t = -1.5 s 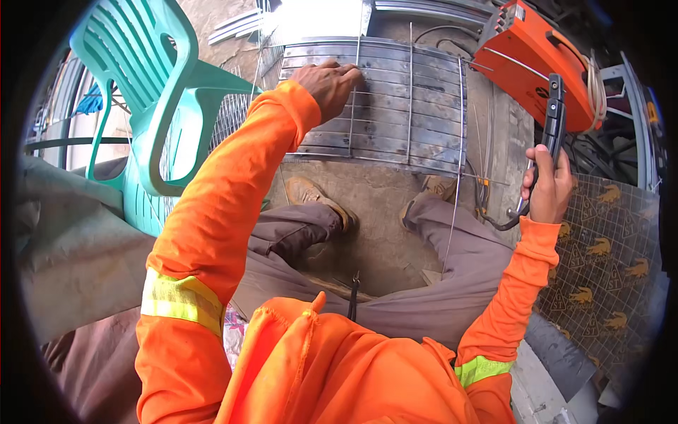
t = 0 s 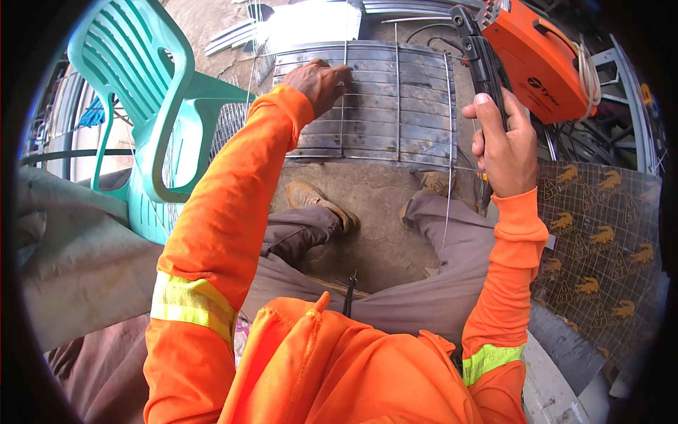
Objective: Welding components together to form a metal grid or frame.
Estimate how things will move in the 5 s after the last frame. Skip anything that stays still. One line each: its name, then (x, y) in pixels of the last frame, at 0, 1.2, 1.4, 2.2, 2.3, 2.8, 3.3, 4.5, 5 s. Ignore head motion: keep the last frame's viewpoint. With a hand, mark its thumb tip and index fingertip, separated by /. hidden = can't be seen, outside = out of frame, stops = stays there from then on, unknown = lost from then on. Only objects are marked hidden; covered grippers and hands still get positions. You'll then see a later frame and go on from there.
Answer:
black welding electrode holder: (482, 69) (430, 72) (430, 71) (431, 71) (430, 71) (428, 70) (456, 59) (441, 66) (442, 65)
right hand: (482, 95)/(475, 99) (428, 90)/(424, 103) (426, 90)/(422, 103) (428, 90)/(424, 105) (426, 92)/(423, 105) (425, 91)/(422, 103) (454, 85)/(462, 71) (440, 93)/(456, 82) (442, 94)/(454, 81)

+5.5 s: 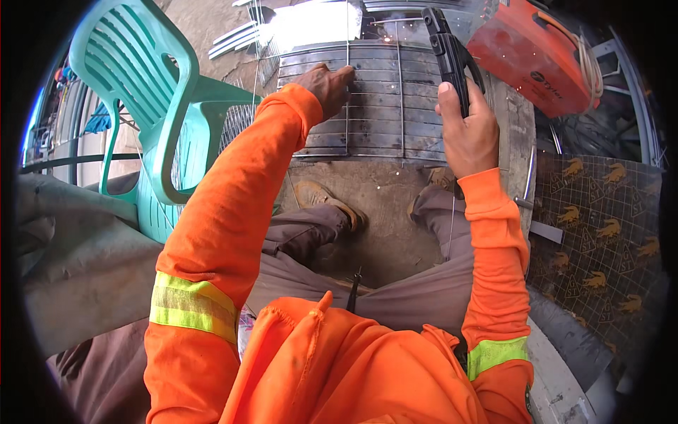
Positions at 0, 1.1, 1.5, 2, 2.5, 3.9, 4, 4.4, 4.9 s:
black welding electrode holder: (449, 58) (430, 67) (429, 67) (431, 66) (427, 68) (440, 66) stops
right hand: (444, 87)/(448, 88) (429, 89)/(425, 104) (427, 88)/(424, 101) (428, 87)/(425, 100) (426, 87)/(424, 102) (440, 92)/(448, 86) (441, 92)/(447, 85) (443, 95)/(454, 85) (440, 92)/(450, 81)

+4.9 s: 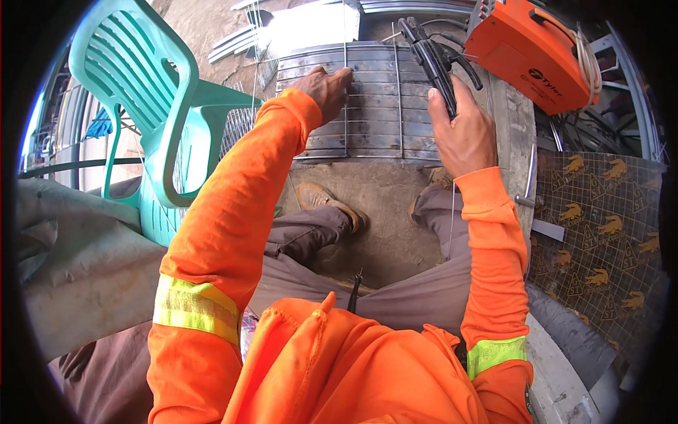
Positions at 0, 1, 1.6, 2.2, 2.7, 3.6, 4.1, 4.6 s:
right hand: (437, 92)/(447, 80) (433, 91)/(444, 77) (429, 86)/(429, 90) (422, 88)/(423, 94) (420, 88)/(421, 94) (420, 87)/(424, 92) stops

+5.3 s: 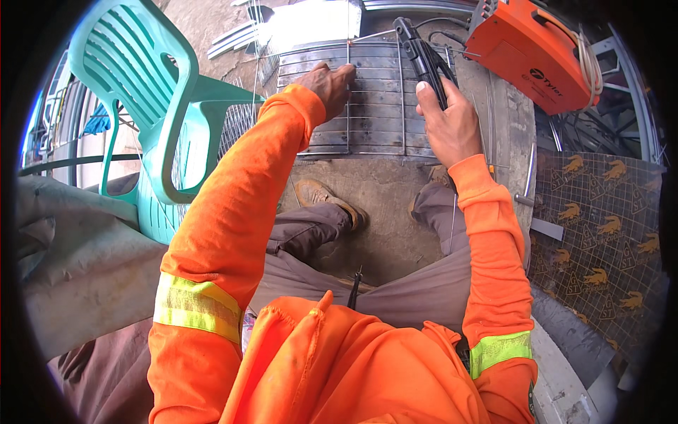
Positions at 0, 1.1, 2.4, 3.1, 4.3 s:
black welding electrode holder: (423, 64) (433, 58) (541, 98) (537, 95) (534, 234)
welded wire frame: (362, 104) (361, 102) (353, 115) (377, 108) (355, 101)
left hand: (341, 91)/(346, 75) (344, 93)/(348, 75) (264, 233)/(259, 230) (276, 221)/(278, 218) (254, 220)/(246, 217)
right hand: (422, 84)/(424, 91) (432, 80)/(431, 93) (539, 105)/(528, 104) (538, 106)/(527, 107) (528, 233)/(524, 237)

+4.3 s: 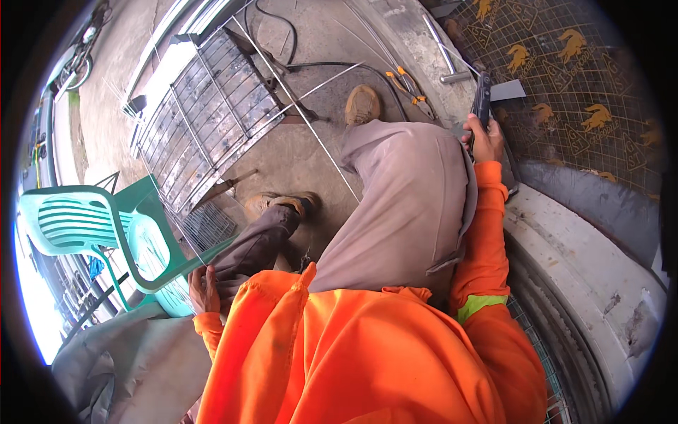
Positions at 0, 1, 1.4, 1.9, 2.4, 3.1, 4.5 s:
black welding electrode holder: (481, 108) (468, 156) (457, 149) hidden hidden (489, 151) (511, 159)
welded wire frame: (220, 122) (221, 111) (208, 124) (209, 137) (210, 143) (204, 146) (195, 160)
left hand: (209, 267)/(207, 267) (212, 237)/(210, 239) (211, 249)/(211, 252) (213, 250)/(218, 251) (209, 248)/(216, 248) (219, 264)/(221, 262) (233, 271)/(239, 267)
right hand: (470, 112)/(473, 118) (452, 170)/(463, 176) (448, 165)/(462, 170) (354, 161)/(371, 154) (389, 176)/(403, 171) (470, 158)/(479, 164) (495, 154)/(498, 157)

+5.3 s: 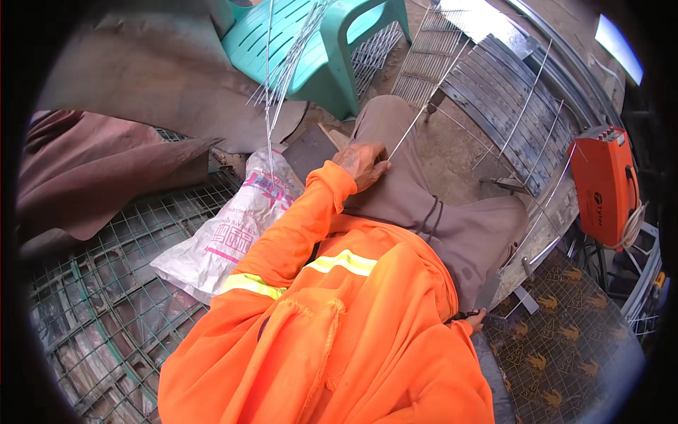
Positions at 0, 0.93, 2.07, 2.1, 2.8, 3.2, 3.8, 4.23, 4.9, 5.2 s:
black welding electrode holder: (466, 315) hidden hidden hidden hidden (492, 300) (493, 298) (509, 297) (523, 280) (525, 275)
thin metal rod: hidden hidden hidden hidden (260, 48) (257, 58) (392, 26) (356, 51) (382, 56) (395, 46)
left hand: (388, 165)/(378, 159) (275, 124)/(269, 120) (262, 78)/(266, 83) (259, 80)/(263, 84) (250, 85)/(253, 88) (233, 98)/(239, 101) (386, 120)/(382, 108) (365, 130)/(356, 124) (380, 150)/(361, 146) (388, 144)/(370, 143)
right hand: (484, 308)/(481, 314) (494, 296)/(489, 301) (489, 302)/(487, 310) (490, 299)/(488, 308) (488, 291)/(487, 301) (485, 290)/(483, 295) (486, 288)/(483, 297) (506, 289)/(502, 292) (505, 263)/(508, 269) (505, 261)/(510, 266)

